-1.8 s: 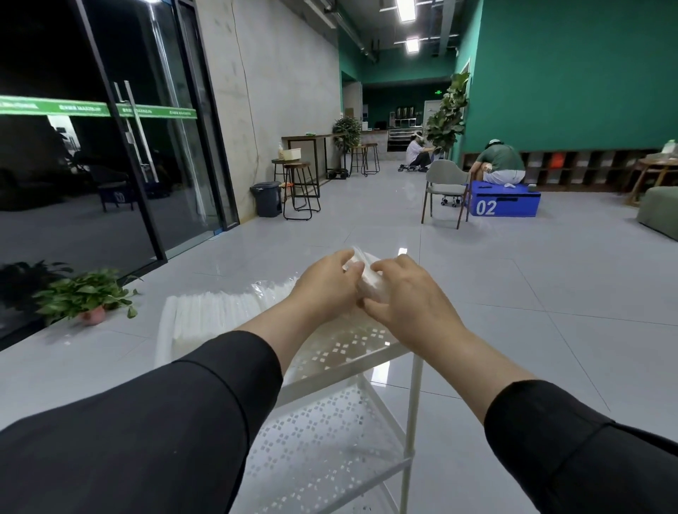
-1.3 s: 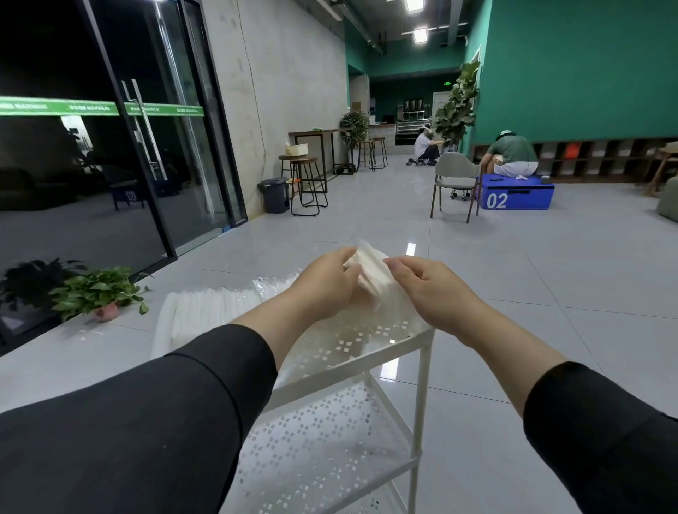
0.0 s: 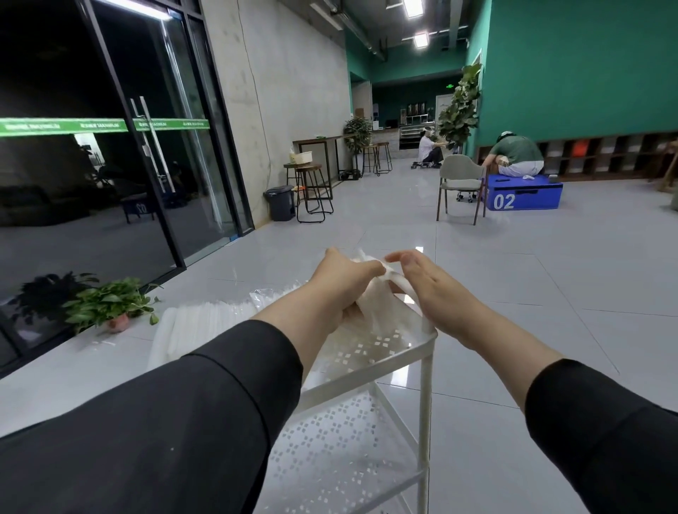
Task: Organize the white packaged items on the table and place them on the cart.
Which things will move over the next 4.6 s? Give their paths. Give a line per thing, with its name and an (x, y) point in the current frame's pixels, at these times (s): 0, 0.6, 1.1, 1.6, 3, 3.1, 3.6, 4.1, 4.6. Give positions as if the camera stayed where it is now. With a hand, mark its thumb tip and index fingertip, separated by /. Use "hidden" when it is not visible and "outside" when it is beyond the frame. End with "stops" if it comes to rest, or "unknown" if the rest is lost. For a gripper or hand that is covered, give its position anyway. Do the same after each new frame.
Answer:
bunch of white packets in clear wrap: (373, 295) (351, 280) (281, 299) (251, 355) (240, 309) (243, 304) (248, 305) (210, 286) (179, 294)
row of white wrapped packets: (244, 316) (244, 316) (244, 316) (244, 316) (244, 316) (244, 316) (244, 316) (273, 334) (253, 341)
left hand: (380, 268)/(344, 257) (353, 276)/(317, 241) (303, 296)/(310, 289) (213, 330)/(287, 328) (234, 280)/(229, 276) (241, 278)/(235, 275) (251, 284)/(244, 280) (212, 268)/(206, 259) (185, 282)/(185, 278)
right hand: (405, 257)/(384, 265) (400, 260)/(391, 256) (281, 309)/(290, 296) (267, 358)/(266, 356) (388, 264)/(382, 265) (385, 270)/(376, 274) (353, 287)/(356, 273) (322, 316)/(348, 268) (312, 333)/(327, 266)

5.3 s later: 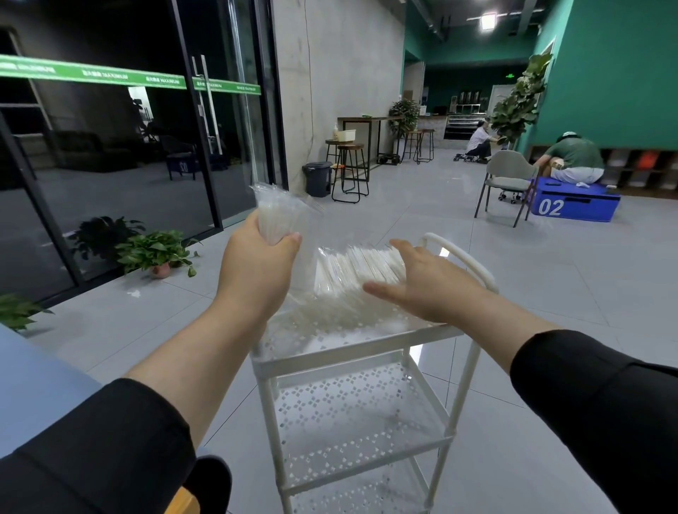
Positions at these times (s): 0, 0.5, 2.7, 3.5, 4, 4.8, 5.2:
bunch of white packets in clear wrap: (289, 235) (291, 237) (369, 263) hidden hidden hidden hidden
row of white wrapped packets: (347, 281) (337, 282) (408, 270) (405, 257) (397, 267) (378, 272) (375, 276)
left hand: (294, 227)/(296, 224) (296, 231)/(297, 223) (374, 226)/(350, 209) (401, 258)/(370, 258) (386, 249)/(364, 249) (376, 239)/(356, 214) (351, 235)/(349, 223)
right hand: (364, 283)/(393, 237) (357, 279)/(398, 238) (398, 255)/(415, 240) (405, 259)/(419, 230) (409, 242)/(416, 252) (404, 246)/(414, 240) (409, 241)/(422, 265)

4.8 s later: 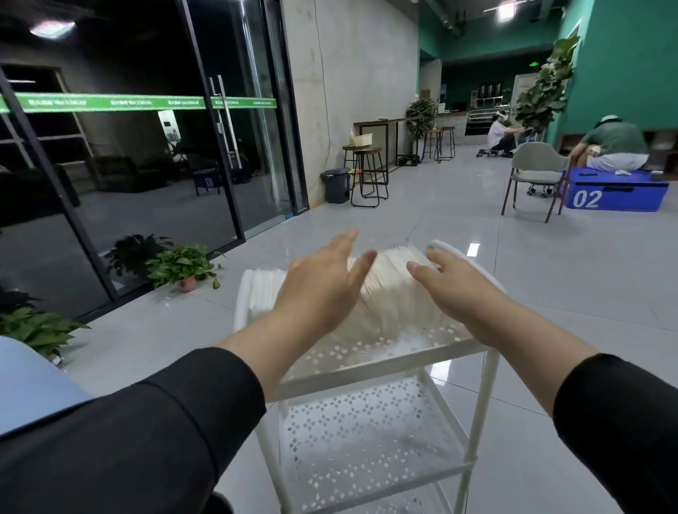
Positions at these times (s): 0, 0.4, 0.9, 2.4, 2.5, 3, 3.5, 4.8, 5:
row of white wrapped packets: (376, 291) (371, 297) (361, 298) (361, 298) (361, 298) (332, 303) (333, 298) (375, 289) (357, 288)
left hand: (375, 254)/(355, 227) (352, 249)/(352, 236) (328, 259)/(304, 246) (341, 246)/(336, 242) (319, 262)/(307, 254) (354, 312)/(311, 303) (345, 306)/(305, 304) (395, 301)/(356, 242) (429, 312)/(396, 250)
right hand: (409, 259)/(422, 251) (414, 254)/(429, 279) (407, 257)/(416, 251) (436, 268)/(444, 237) (407, 262)/(413, 240) (347, 272)/(356, 266) (358, 258)/(355, 260) (387, 221)/(392, 216) (449, 247)/(456, 259)

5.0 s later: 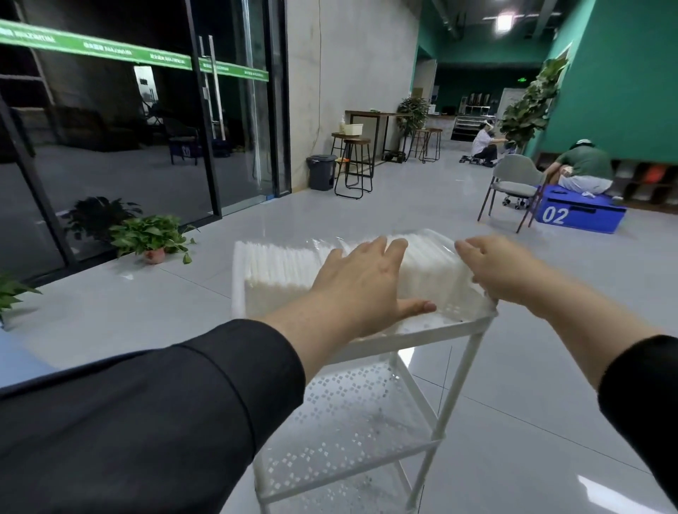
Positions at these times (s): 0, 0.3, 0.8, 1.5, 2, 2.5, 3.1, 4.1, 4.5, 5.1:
row of white wrapped packets: (355, 273) (340, 273) (334, 279) (334, 279) (334, 279) (334, 279) (334, 279) (345, 274) stops
left hand: (435, 302)/(404, 237) (435, 281)/(407, 238) (334, 279)/(305, 239) (310, 302)/(280, 238) (249, 281)/(217, 228) (233, 266)/(232, 268) (219, 271)/(228, 258) (225, 273)/(227, 260) (224, 276)/(227, 260) (231, 273)/(222, 251)
right hand: (456, 241)/(458, 254) (455, 249)/(445, 278) (453, 251)/(448, 281) (408, 263)/(413, 235) (289, 317)/(288, 240) (337, 268)/(341, 293) (313, 318)/(334, 330) (272, 295)/(330, 236) (278, 285)/(341, 237) (287, 272)/(331, 235)

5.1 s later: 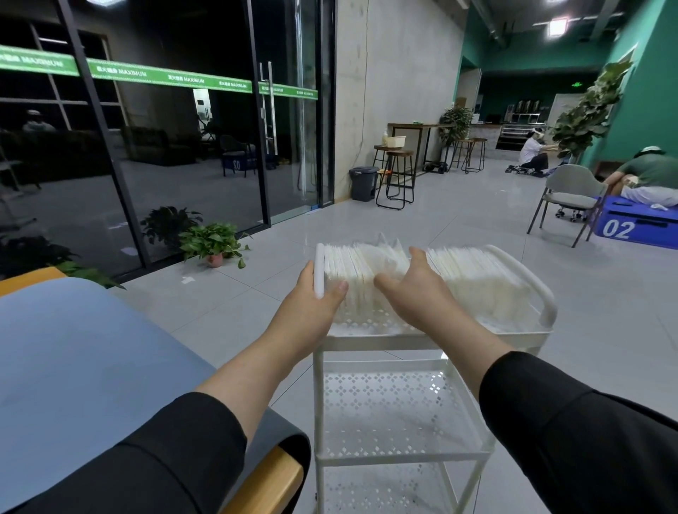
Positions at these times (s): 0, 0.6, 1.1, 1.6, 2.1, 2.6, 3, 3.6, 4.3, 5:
row of white wrapped packets: (418, 278) (418, 276) (418, 276) (448, 276) (424, 282) (418, 288) (419, 281) (405, 275) (392, 268) (398, 283)
left hand: (344, 274)/(330, 256) (392, 263)/(388, 240) (406, 254)/(399, 255) (446, 235)/(433, 259) (440, 244)/(429, 263) (416, 252)/(402, 246) (439, 310)/(449, 254) (477, 299)/(465, 236) (493, 299)/(463, 284) (394, 256)/(380, 233)
right hand: (382, 276)/(414, 245) (378, 279)/(420, 244) (386, 297)/(423, 242) (390, 290)/(402, 261) (426, 285)/(424, 278) (501, 256)/(509, 253) (490, 259)/(491, 261) (496, 278)/(487, 268) (502, 267)/(501, 244) (450, 257)/(474, 265)

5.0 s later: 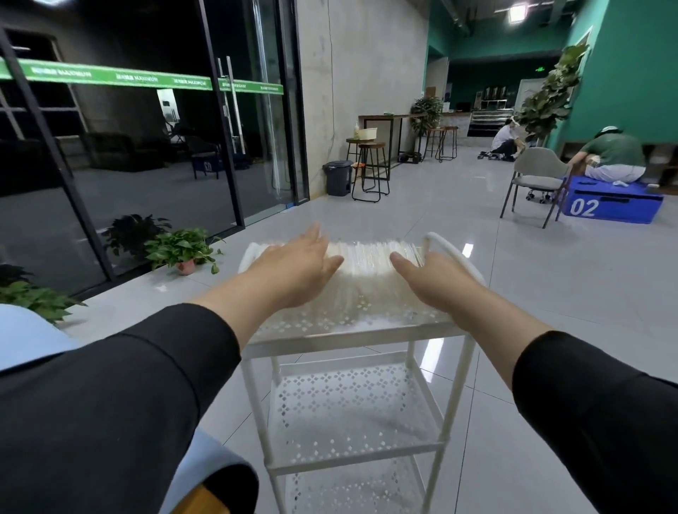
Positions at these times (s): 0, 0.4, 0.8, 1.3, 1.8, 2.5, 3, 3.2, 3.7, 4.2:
row of white wrapped packets: (344, 284) (337, 276) (331, 274) (326, 278) (329, 282) (349, 289) (349, 289) (343, 290) (333, 282) (310, 271)
white packet in clear wrap: hidden hidden hidden (308, 252) (312, 262) (373, 235) (396, 262) (394, 263) hidden hidden
left hand: (336, 255)/(324, 231) (360, 295)/(330, 237) (350, 289)/(324, 230) (296, 217)/(289, 236) (300, 229)/(299, 237) (359, 196)/(360, 210) (392, 210)/(387, 215) (395, 225)/(392, 228) (393, 233)/(382, 227) (412, 283)/(388, 236)
right hand: (396, 252)/(425, 258) (389, 254)/(388, 262) (385, 250)/(401, 278) (389, 242)/(408, 277) (388, 246)/(404, 279) (421, 214)/(405, 235) (403, 252)/(400, 279) (389, 250)/(404, 283) (409, 230)/(392, 267) (409, 233)/(392, 250)

